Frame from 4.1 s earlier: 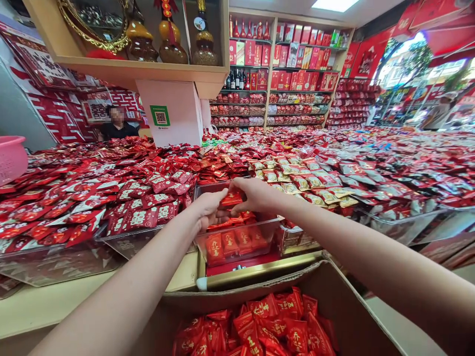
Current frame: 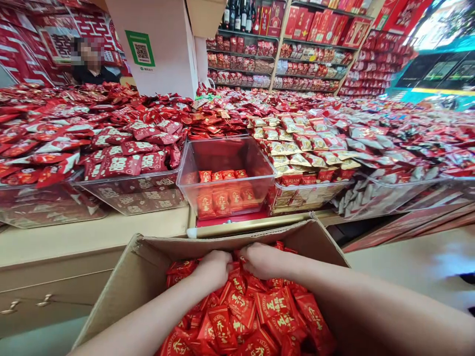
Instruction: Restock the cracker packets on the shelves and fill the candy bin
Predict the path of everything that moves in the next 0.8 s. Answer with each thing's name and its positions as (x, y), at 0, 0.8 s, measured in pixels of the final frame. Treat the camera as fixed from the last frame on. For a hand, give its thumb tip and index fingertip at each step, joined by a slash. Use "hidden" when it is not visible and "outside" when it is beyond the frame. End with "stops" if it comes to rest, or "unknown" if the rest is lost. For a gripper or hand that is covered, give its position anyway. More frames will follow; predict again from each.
right hand: (244, 267)/(241, 266) (237, 251)/(231, 245)

